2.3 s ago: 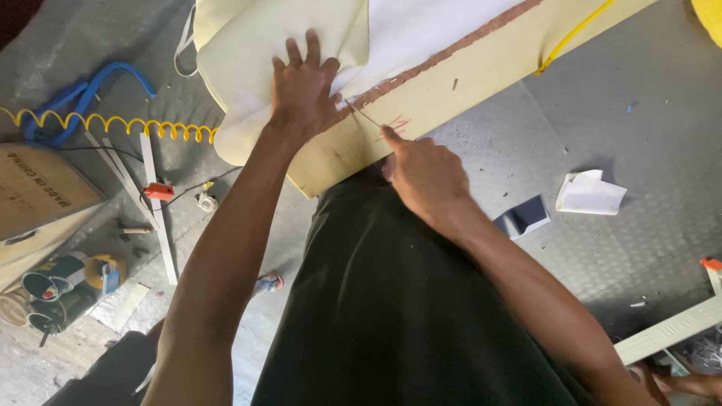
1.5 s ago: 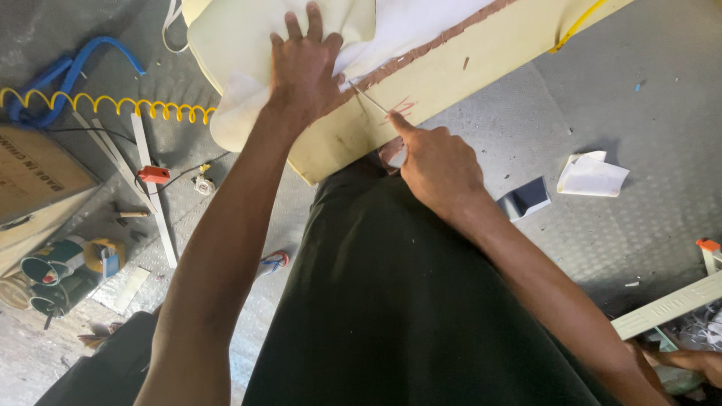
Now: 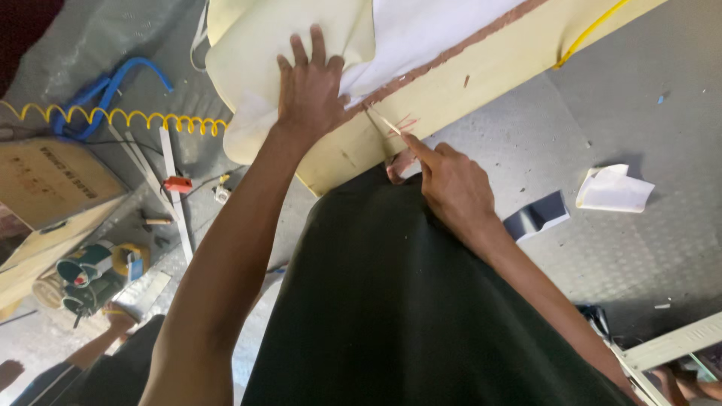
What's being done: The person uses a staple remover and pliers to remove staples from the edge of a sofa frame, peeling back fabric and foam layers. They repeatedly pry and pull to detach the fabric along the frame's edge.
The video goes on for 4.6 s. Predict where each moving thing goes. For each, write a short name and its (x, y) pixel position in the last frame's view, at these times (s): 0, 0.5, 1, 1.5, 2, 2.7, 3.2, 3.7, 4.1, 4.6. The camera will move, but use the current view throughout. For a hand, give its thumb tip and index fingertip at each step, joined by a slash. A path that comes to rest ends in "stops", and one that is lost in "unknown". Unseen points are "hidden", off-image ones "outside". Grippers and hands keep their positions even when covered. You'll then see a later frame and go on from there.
long screwdriver-style staple remover with black handle: (408, 140) (403, 130) (388, 120) (392, 125) (389, 124) (388, 129) (409, 120) (399, 119) (418, 114) (408, 117)
cream upholstery fabric with white backing: (406, 39) (409, 36) (409, 30) (405, 32) (402, 27) (405, 29) (415, 32) (417, 22) (424, 11) (424, 10)
left hand: (345, 101)/(333, 67) (352, 97)/(335, 65) (361, 98)/(337, 62) (342, 99)/(329, 65) (340, 96)/(328, 63) (334, 94)/(327, 65) (347, 98)/(333, 65) (350, 95)/(343, 62) stops
right hand: (425, 162)/(407, 134) (400, 168)/(395, 119) (381, 162)/(387, 109) (401, 163)/(383, 113) (396, 172)/(383, 117) (394, 171)/(388, 119) (393, 129)/(395, 120) (388, 133)/(394, 125) (444, 135)/(407, 103) (424, 147)/(399, 106)

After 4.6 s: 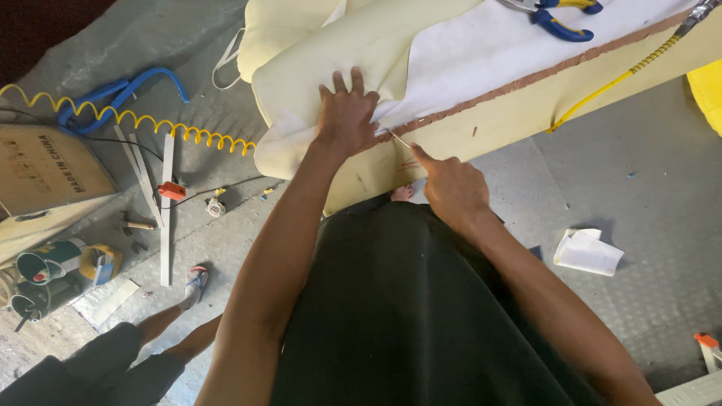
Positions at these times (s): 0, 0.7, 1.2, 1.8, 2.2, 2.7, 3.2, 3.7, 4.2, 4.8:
long screwdriver-style staple remover with black handle: (422, 155) (418, 152) (415, 153) (413, 151) (453, 125) (430, 89) (213, 237) (233, 235) (261, 96) (389, 93)
blue and yellow needle-nose pliers: (551, 11) (551, 11) (551, 11) (551, 11) (551, 11) (551, 11) (551, 11) (533, 13) (514, 79) (424, 171)
short brown cardboard strip: hidden hidden hidden (108, 294) (108, 294) (108, 294) (108, 294) (201, 240) (176, 51) (396, 52)
cream upholstery fabric with white backing: (442, 70) (442, 72) (440, 67) (435, 68) (438, 63) (428, 59) (428, 59) (428, 59) (428, 59) (453, 40)
left hand: (374, 129)/(369, 100) (374, 127)/(371, 101) (371, 127)/(367, 101) (373, 118)/(377, 93) (378, 108)/(370, 89) (408, 148)/(402, 108) (246, 259)/(216, 258) (240, 252)/(233, 254) (259, 131)/(240, 109) (389, 138)/(358, 104)
right hand: (434, 182)/(414, 144) (435, 180)/(415, 144) (430, 178)/(412, 147) (426, 164)/(404, 138) (462, 155)/(453, 128) (412, 125)/(407, 110) (534, 48)/(554, 10) (521, 40)/outside (514, 81)/(502, 80) (419, 181)/(421, 168)

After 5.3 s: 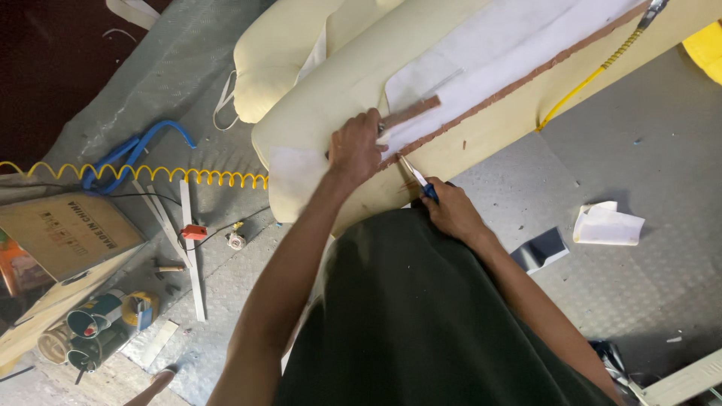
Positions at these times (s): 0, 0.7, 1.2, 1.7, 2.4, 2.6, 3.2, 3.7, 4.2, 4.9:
long screwdriver-style staple remover with black handle: (397, 116) (401, 120) (400, 108) (396, 108) (395, 101) stops
blue and yellow needle-nose pliers: (425, 186) (412, 185) (408, 177) (403, 183) (402, 184) (467, 201) (405, 180) (405, 168) (396, 174) (400, 185)
short brown cardboard strip: (408, 114) (416, 126) (393, 117) (381, 117) (375, 113) (378, 114) (378, 116) (365, 112) (359, 114) (371, 115)
left hand: (387, 148)/(375, 125) (373, 151)/(376, 125) (366, 142)/(375, 120) (369, 135)/(378, 114) (371, 134)/(379, 113) (373, 132)/(381, 111) (371, 135)/(379, 116) (372, 136)/(378, 117) (373, 133)/(380, 114) (380, 142)/(382, 110)
right hand: (424, 197)/(424, 184) (413, 195)/(414, 185) (419, 191)/(420, 182) (406, 191)/(411, 186) (412, 195)/(415, 188) (481, 222)/(480, 210) (406, 188)/(412, 181) (426, 175)/(426, 175) (414, 185)/(420, 179) (403, 194)/(410, 186)

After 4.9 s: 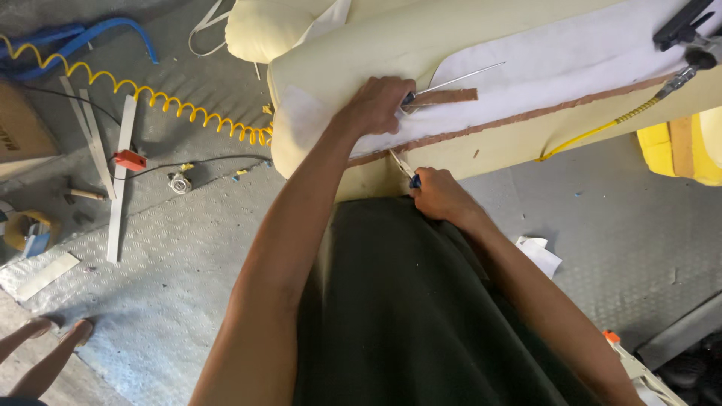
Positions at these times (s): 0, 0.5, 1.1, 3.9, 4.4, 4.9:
long screwdriver-style staple remover with black handle: (431, 89) (430, 88) (429, 88) (317, 164) (346, 141) (360, 149)
blue and yellow needle-nose pliers: (412, 178) (407, 174) (452, 195) hidden hidden hidden
short brown cardboard strip: (443, 97) (442, 96) (443, 97) (325, 161) (362, 142) (368, 152)
left hand: (400, 127)/(414, 95) (393, 127)/(409, 98) (399, 131)/(411, 100) (350, 159)/(349, 175) (365, 155)/(346, 160) (361, 164)/(353, 153)
right hand: (407, 188)/(414, 181) (401, 183)/(409, 179) (453, 212)/(460, 216) unknown

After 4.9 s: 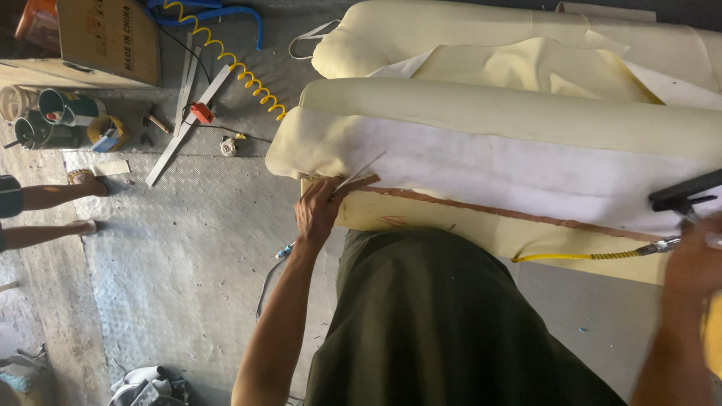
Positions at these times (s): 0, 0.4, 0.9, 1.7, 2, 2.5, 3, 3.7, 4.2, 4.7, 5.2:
long screwdriver-style staple remover with black handle: (349, 180) (355, 185) (281, 172) (332, 122) (327, 119) (329, 236) (332, 234) (362, 244) (349, 207) (368, 134) (352, 178)
short brown cardboard strip: (354, 186) (359, 189) (290, 162) (335, 129) (330, 127) (325, 244) (329, 245) (365, 256) (352, 216) (375, 142) (355, 183)
cream upholstery fabric with white backing: (474, 167) (461, 165) (445, 161) (455, 179) (454, 178) (446, 208) (451, 201) (457, 211) (448, 191) (455, 171) (456, 168)
left hand: (345, 193)/(341, 181) (342, 187)/(343, 177) (308, 174)/(276, 155) (329, 153)/(313, 138) (328, 155)/(315, 142) (311, 221)/(315, 219) (310, 227)/(316, 221) (339, 241)/(358, 236) (336, 200)/(351, 196) (349, 135)/(355, 126) (349, 165)/(343, 156)

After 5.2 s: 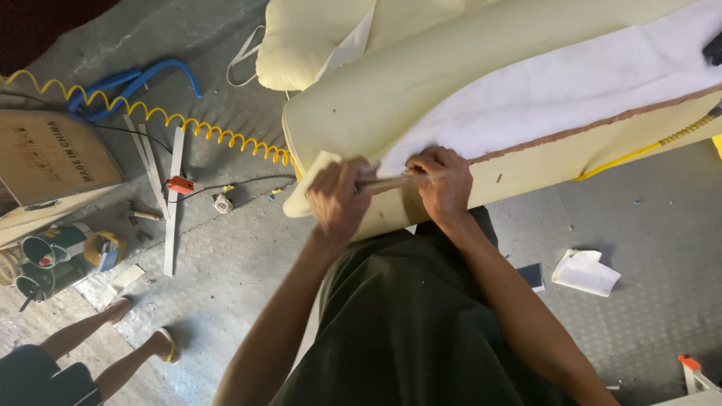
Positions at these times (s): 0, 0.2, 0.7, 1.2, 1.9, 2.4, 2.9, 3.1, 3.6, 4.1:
long screwdriver-style staple remover with black handle: (384, 180) (410, 251) (425, 239) (387, 203) (383, 214) (306, 186) (425, 162) (487, 180) (516, 185) (543, 174)
short brown cardboard strip: (389, 184) (421, 256) (431, 244) (401, 203) (403, 214) (313, 186) (435, 154) (485, 171) (520, 179) (539, 159)
left hand: (373, 168)/(363, 163) (391, 229)/(393, 212) (398, 222)/(399, 207) (372, 203)/(375, 182) (369, 215)/(371, 191) (303, 201)/(296, 191) (418, 199)/(409, 180) (469, 226)/(458, 188) (469, 235)/(473, 204) (398, 202)/(404, 187)
right hand: (413, 170)/(416, 165) (420, 171)/(424, 162) (403, 130)/(404, 129) (413, 178)/(402, 175) (429, 192)/(399, 178) (428, 208)/(404, 179) (449, 216)/(435, 191) (473, 202)/(444, 188) (485, 206)/(466, 200) (518, 188)/(507, 191)

